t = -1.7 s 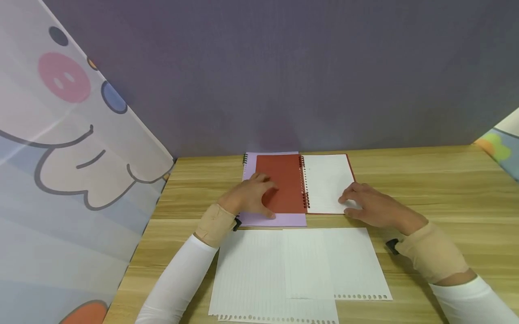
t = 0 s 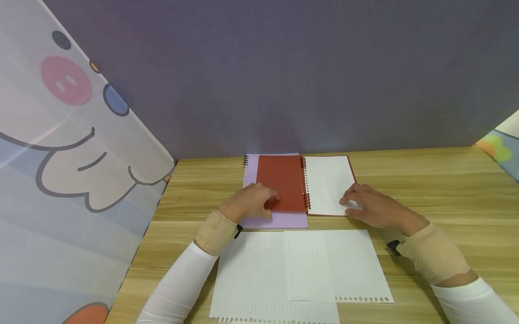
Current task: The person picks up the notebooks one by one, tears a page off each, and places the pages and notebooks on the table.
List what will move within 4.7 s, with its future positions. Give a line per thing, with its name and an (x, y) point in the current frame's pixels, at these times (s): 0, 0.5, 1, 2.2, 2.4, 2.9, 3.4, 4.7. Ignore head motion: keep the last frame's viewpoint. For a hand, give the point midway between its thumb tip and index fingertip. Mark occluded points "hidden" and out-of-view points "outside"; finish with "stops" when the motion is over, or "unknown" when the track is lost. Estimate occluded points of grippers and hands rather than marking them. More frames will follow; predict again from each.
red spiral notebook: (307, 184) (307, 185) (308, 184) (314, 183) (317, 183) (325, 184) (330, 181) (333, 186)
left hand: (272, 210) (270, 202) (273, 190) (293, 181) (302, 183) (307, 188) (314, 212) unknown
right hand: (348, 213) (347, 213) (347, 212) (347, 212) (347, 212) (344, 200) (354, 185) (359, 190)

